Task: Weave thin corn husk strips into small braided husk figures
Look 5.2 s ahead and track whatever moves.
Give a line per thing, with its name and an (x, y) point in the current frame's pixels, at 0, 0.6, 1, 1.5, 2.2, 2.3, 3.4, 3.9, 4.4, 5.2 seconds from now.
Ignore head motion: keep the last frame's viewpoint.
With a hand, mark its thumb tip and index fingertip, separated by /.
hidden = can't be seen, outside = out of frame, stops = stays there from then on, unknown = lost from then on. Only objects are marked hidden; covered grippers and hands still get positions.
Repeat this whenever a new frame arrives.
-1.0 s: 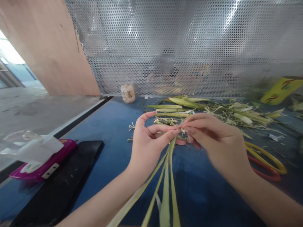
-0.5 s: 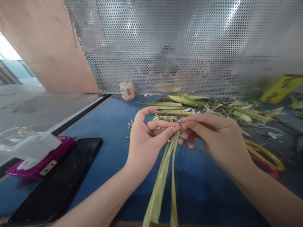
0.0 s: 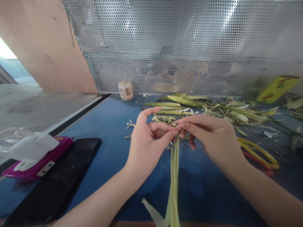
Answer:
bunch of long green corn husk strips: (175, 158) (169, 160) (167, 159) (173, 162) (175, 160) (177, 159) (180, 170) (177, 169) (179, 168) (172, 166)
left hand: (178, 130)/(160, 111) (176, 130)/(157, 110) (173, 129)/(156, 109) (174, 129)/(155, 109) (173, 127)/(154, 105) (174, 127)/(159, 108) (184, 141)/(145, 85) (180, 138)/(148, 92) (178, 134)/(154, 94) (180, 135)/(156, 98)
right hand: (182, 124)/(177, 123) (180, 127)/(173, 120) (176, 130)/(172, 122) (182, 129)/(176, 130) (182, 126)/(181, 119) (184, 126)/(186, 119) (184, 139)/(179, 116) (180, 140)/(180, 124) (180, 133)/(177, 125) (181, 126)/(181, 115)

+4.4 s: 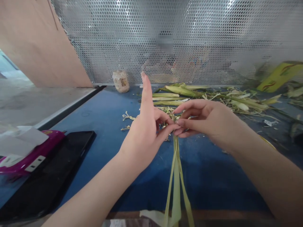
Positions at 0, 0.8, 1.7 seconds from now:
bunch of long green corn husk strips: (176, 159) (169, 157) (145, 163)
left hand: (175, 123)/(148, 77) (178, 124)/(150, 83) (172, 121)/(154, 88)
right hand: (178, 121)/(174, 113) (179, 113)/(179, 101) (183, 121)/(179, 111)

